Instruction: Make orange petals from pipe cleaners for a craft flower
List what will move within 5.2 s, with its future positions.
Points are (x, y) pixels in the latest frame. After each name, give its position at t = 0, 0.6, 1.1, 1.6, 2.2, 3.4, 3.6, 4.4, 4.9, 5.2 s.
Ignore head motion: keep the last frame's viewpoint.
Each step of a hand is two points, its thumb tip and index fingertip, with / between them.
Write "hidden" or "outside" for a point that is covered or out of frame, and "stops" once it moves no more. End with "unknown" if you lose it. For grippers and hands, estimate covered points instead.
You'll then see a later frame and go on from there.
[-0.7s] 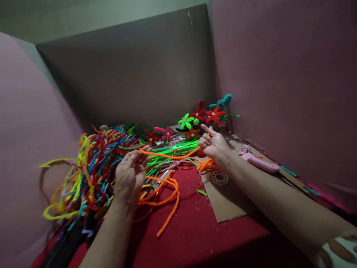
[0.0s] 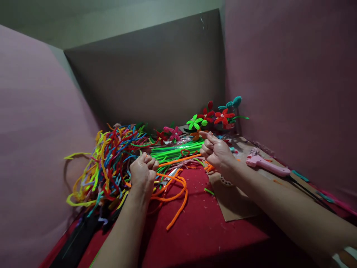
orange pipe cleaner: (180, 160) (166, 151) (181, 155) (172, 158) (168, 176) (168, 151) (169, 151) (169, 150) (169, 149) (166, 149)
left hand: (148, 152)/(142, 160) (171, 153)/(173, 150) (183, 158)/(184, 160) (152, 148)/(153, 151) (148, 147)/(149, 153) (184, 161)/(184, 164) (185, 161)/(185, 166) (183, 161)/(182, 166) (185, 162)/(182, 169) (182, 162)/(181, 164)
right hand: (207, 132)/(202, 133) (189, 149)/(185, 154) (180, 162)/(184, 172) (180, 165)/(179, 172) (177, 187)/(174, 193) (183, 170)/(181, 170) (182, 171)/(182, 170) (182, 169)/(181, 168) (179, 168)/(185, 174) (182, 169)/(181, 170)

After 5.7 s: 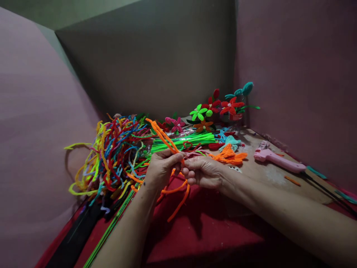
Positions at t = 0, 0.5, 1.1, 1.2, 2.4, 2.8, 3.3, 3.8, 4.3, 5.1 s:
orange pipe cleaner: (168, 141) (167, 141) (167, 145) (167, 145) (173, 146) (171, 147) (173, 148) (177, 149) (179, 150) (182, 152)
left hand: (183, 156)/(184, 157) (184, 156)/(184, 156) (184, 153)/(181, 164) (185, 153)/(180, 164) (187, 155)/(181, 165) (185, 154)/(176, 163) (182, 153)/(177, 161) (187, 157)/(183, 161) (186, 154)/(182, 161) (183, 160)/(185, 160)
right hand: (182, 165)/(182, 164) (180, 165)/(183, 169) (185, 161)/(186, 171) (186, 161)/(188, 171) (184, 168)/(190, 171) (186, 161)/(187, 164) (183, 166)/(186, 169) (183, 164)/(188, 169) (185, 161)/(189, 165) (185, 164)/(190, 168)

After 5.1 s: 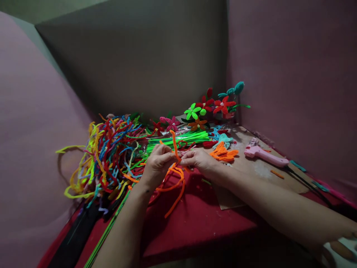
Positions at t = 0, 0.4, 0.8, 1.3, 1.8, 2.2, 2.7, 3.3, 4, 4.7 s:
orange pipe cleaner: (176, 153) (179, 157) (180, 158) (179, 158) (175, 159) (173, 161) (177, 156) (176, 159) (177, 163) (179, 163)
left hand: (178, 159)/(180, 159) (180, 162)/(178, 169) (179, 161)/(179, 167) (180, 165)/(180, 168) (175, 158)/(173, 155) (177, 162)/(177, 164) (180, 162)/(175, 164) (177, 159)/(177, 164) (176, 165)/(175, 172) (180, 161)/(178, 167)
right hand: (180, 164)/(185, 167) (183, 169)/(188, 169) (185, 168)/(187, 168) (185, 165)/(186, 170) (181, 158)/(180, 161) (179, 164)/(178, 166) (180, 164)/(180, 169) (179, 163)/(180, 168) (180, 160)/(176, 162) (181, 166)/(185, 170)

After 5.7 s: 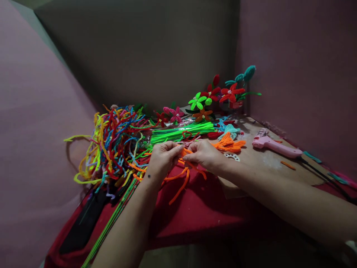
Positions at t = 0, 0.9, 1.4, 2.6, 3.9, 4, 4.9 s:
orange pipe cleaner: (186, 153) (186, 153) (195, 141) (189, 138) (186, 145) (186, 145) (188, 143)
left hand: (185, 146)/(182, 153) (185, 146)/(183, 149) (195, 160)/(203, 158) (183, 147)/(184, 148) (185, 153)/(182, 154) (185, 154)/(183, 153) (185, 153)/(189, 143)
right hand: (184, 159)/(190, 161) (183, 156)/(183, 157) (191, 140)/(195, 141) (190, 142)/(190, 144) (189, 154)/(190, 155) (188, 153)/(190, 154) (186, 151)/(187, 152)

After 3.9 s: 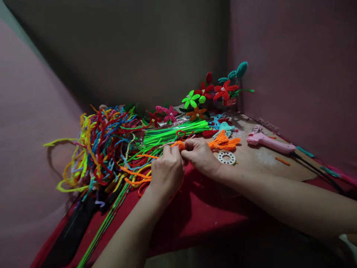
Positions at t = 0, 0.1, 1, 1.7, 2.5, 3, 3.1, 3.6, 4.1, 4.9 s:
left hand: (179, 154)/(176, 155) (179, 154)/(177, 154) (179, 154)/(183, 143) (181, 151)/(180, 153) (180, 153)/(180, 154) (185, 158)/(184, 143) (186, 159)/(184, 142) (185, 158)/(185, 152) (184, 148)/(181, 152) (174, 146)/(173, 147)
right hand: (183, 154)/(184, 155) (183, 153)/(185, 155) (180, 152)/(181, 152) (181, 152)/(179, 150) (178, 148)/(179, 153) (182, 145)/(183, 148) (182, 143)/(185, 146) (181, 144)/(186, 149) (180, 143)/(185, 149) (176, 153)/(178, 157)

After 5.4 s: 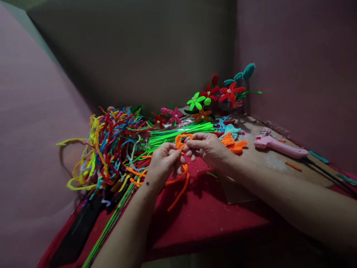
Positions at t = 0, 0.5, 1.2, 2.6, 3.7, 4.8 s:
orange pipe cleaner: (182, 141) (182, 143) (184, 144) (186, 143) (182, 149) (183, 158)
left hand: (185, 150)/(180, 152) (186, 152)/(181, 154) (189, 152)/(186, 154) (190, 152)/(190, 149) (182, 151)/(183, 150) (183, 152)/(179, 158)
right hand: (187, 143)/(190, 144) (185, 145)/(187, 145) (188, 151)/(188, 156) (184, 148)/(188, 153) (184, 154)/(187, 155) (184, 156)/(186, 160)

